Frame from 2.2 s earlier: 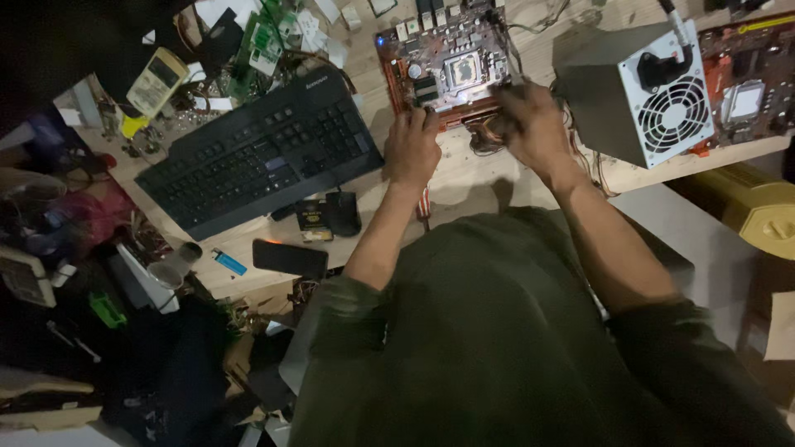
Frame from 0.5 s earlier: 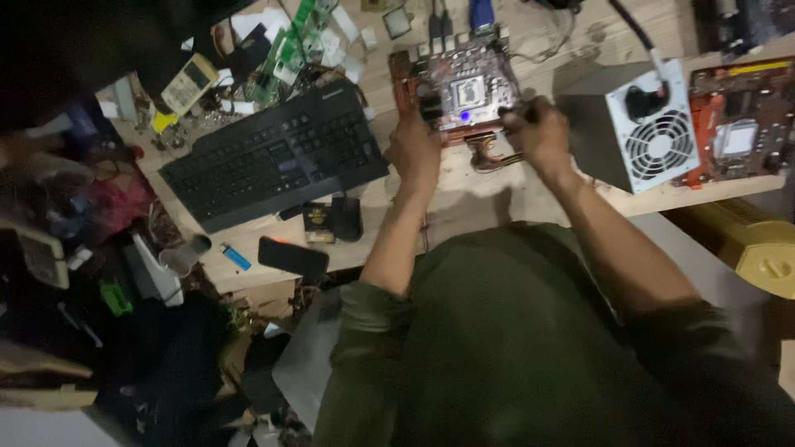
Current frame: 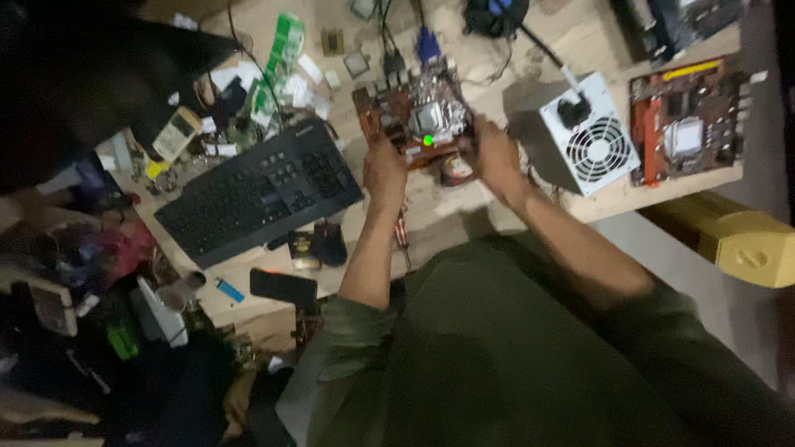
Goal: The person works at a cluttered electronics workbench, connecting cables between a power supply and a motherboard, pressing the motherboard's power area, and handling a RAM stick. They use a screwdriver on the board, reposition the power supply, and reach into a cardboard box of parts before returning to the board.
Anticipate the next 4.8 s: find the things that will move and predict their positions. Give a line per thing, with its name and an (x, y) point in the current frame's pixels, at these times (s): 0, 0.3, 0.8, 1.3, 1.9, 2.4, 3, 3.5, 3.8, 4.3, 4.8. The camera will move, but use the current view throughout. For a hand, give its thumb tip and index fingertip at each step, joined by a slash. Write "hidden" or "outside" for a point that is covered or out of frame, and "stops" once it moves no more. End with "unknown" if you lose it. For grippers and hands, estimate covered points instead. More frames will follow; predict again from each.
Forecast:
red and white striped screwdriver: (401, 231) (401, 231) (385, 220) (330, 198) (339, 206) (346, 204) (358, 192) (365, 191) (365, 191) (364, 216) (399, 253)
black power cord with plug: (574, 109) (574, 109) (559, 97) (587, 93) (591, 94) (586, 98) (578, 100) (574, 109) stops
left hand: (408, 156)/(388, 143) (398, 199)/(387, 199) (400, 231)/(392, 226) (383, 159)/(377, 156) (391, 161)/(378, 158) (390, 164)/(385, 161) (384, 157)/(382, 160) (382, 159)/(367, 167) (381, 160)/(366, 167) (387, 201)/(378, 204) (407, 270)/(398, 258)
right hand: (460, 145)/(472, 131) (588, 111)/(605, 91) (577, 100)/(579, 96) (589, 98)/(597, 101) (598, 103)/(605, 93) (591, 104)/(615, 80) (568, 110)/(591, 83) (556, 150)/(602, 79) (554, 151)/(599, 81) (550, 152)/(597, 80) (549, 156)/(593, 80)

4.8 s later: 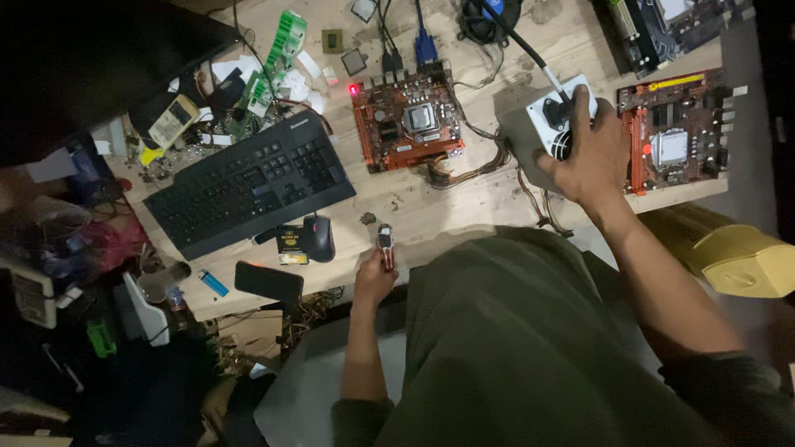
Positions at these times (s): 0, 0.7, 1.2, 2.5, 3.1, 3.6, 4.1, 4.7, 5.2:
red and white striped screwdriver: (386, 251) (392, 231) (392, 235) (394, 221) (396, 224) (395, 223) (396, 222) (390, 219) (390, 219)
left hand: (397, 273)/(389, 261) (393, 255)/(382, 245) (391, 260)/(381, 254) (401, 248)/(387, 256) (400, 250)/(387, 260) (401, 250)/(388, 259) (399, 248)/(387, 258) (340, 194)/(332, 194) (330, 195)/(274, 169)
right hand: (538, 161)/(582, 86) (552, 150)/(587, 100) (586, 333)/(588, 330) (619, 364)/(621, 364) (614, 369)/(616, 366) (613, 368)/(614, 364) (614, 364)/(615, 358) (608, 340)/(610, 334) (611, 342)/(612, 334)

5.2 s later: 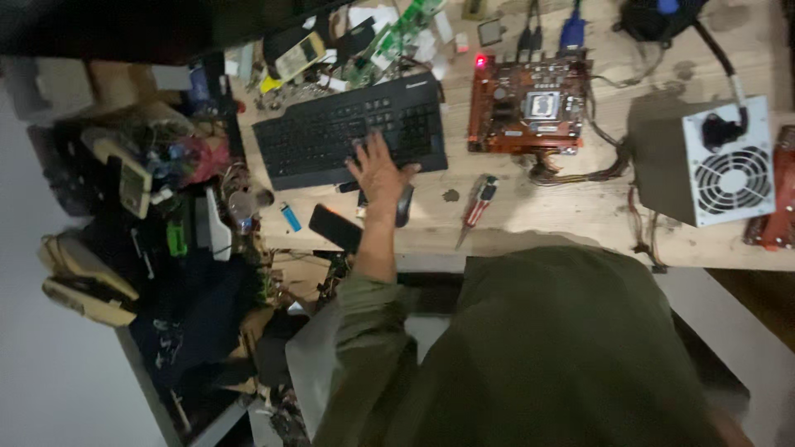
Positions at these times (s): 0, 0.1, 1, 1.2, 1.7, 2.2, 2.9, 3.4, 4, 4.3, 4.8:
right hand: (674, 405)/(676, 398) (676, 411)/(678, 403) (525, 142)/(540, 113) (521, 147)/(534, 117) (514, 145)/(533, 115) stops

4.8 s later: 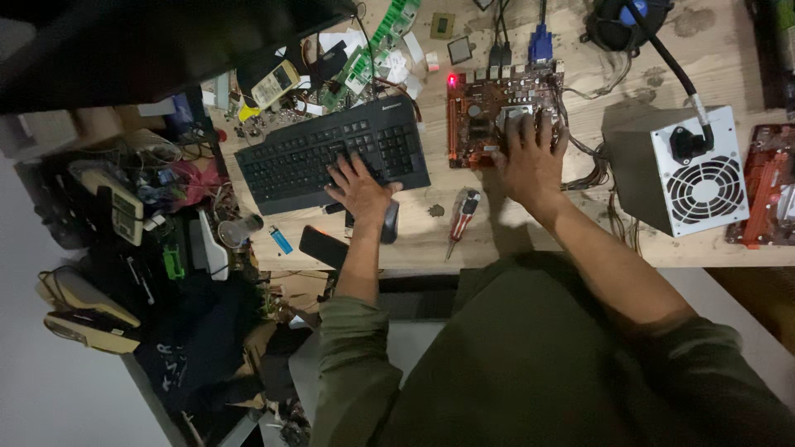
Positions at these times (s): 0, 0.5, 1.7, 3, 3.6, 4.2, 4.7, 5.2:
red and white striped screwdriver: (463, 219) (463, 219) (463, 219) (463, 219) (436, 206) (417, 202) (419, 223) (420, 211)
black power cord with plug: (691, 142) (691, 142) (691, 142) (684, 110) (684, 107) (702, 115) (690, 153) (689, 133)
left hand: (402, 188)/(351, 152) (401, 188)/(352, 153) (400, 186)/(352, 153) (534, 234)/(538, 217) (447, 217)/(452, 196) (451, 226)/(459, 207) (440, 242)/(447, 229) (437, 238)/(448, 222)
right hand: (496, 153)/(513, 117) (495, 152)/(513, 118) (494, 149)/(510, 118) (685, 115)/(684, 115) (689, 114)/(688, 111) (703, 116)/(702, 116) (677, 148)/(699, 127) (686, 124)/(696, 113)

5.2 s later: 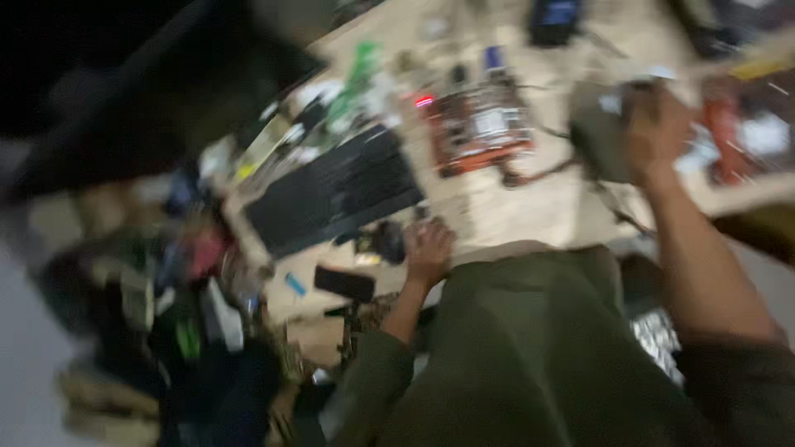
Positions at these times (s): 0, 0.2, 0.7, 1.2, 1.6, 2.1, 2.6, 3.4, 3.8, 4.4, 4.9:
red and white striped screwdriver: (422, 217) (416, 212) (451, 234) (451, 234) (451, 234) (451, 234) (451, 234) (451, 234) (451, 234) (451, 234) (467, 237)
green RAM stick: hidden hidden hidden hidden hidden hidden hidden hidden (482, 150) (467, 211) (460, 206)
black power cord with plug: (638, 97) (643, 83) (648, 69) (632, 75) (637, 73) (663, 74) (667, 79) (665, 85) (659, 87) (654, 96) (669, 90)
left hand: (443, 251)/(450, 233) (462, 232)/(465, 217) (651, 108)/(620, 46) (632, 106)/(608, 48) (625, 114)/(604, 54) (535, 189)/(527, 154) (467, 153)/(466, 145) (476, 165)/(472, 145) (474, 155)/(474, 152) (454, 236)/(447, 220) (483, 258)/(481, 241)
right hand: (633, 91)/(639, 81) (652, 69)/(643, 75) (658, 41)/(651, 59) (633, 47)/(627, 67) (647, 34)/(649, 50) (682, 42)/(670, 49) (673, 61)/(677, 59) (676, 63)/(675, 66) (674, 66)/(669, 63) (654, 94)/(657, 88) (656, 99)/(666, 88)

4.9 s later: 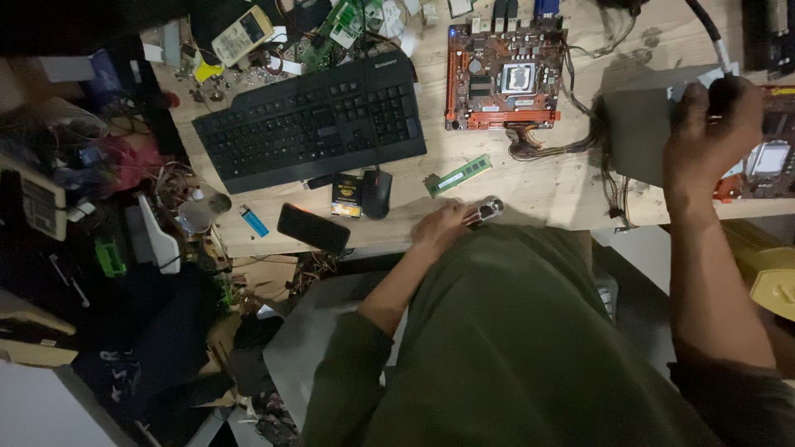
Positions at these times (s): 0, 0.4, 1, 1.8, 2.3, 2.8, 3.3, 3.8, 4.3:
red and white striped screwdriver: (478, 215) (478, 211) (466, 219) (459, 219) (460, 218) (411, 157) (409, 143) (420, 146) (447, 140)
black power cord with plug: (717, 94) (710, 100) (706, 92) (706, 92) (716, 86) (706, 91) (710, 98) (720, 99) (726, 108)
left hand: (464, 226)/(465, 208) (466, 223)/(466, 208) (452, 230)/(445, 218) (456, 230)/(457, 218) (444, 240)/(449, 231) (453, 140)/(450, 144) (453, 118)/(448, 116) (454, 130)/(458, 121) (466, 144)/(469, 131)
right hand: (696, 100)/(710, 91) (715, 104)/(711, 99) (636, 162)/(675, 135) (580, 174)/(575, 168) (710, 97)/(718, 85) (703, 92)/(721, 78) (701, 105)/(738, 79) (699, 109)/(731, 81) (708, 130)/(749, 96)

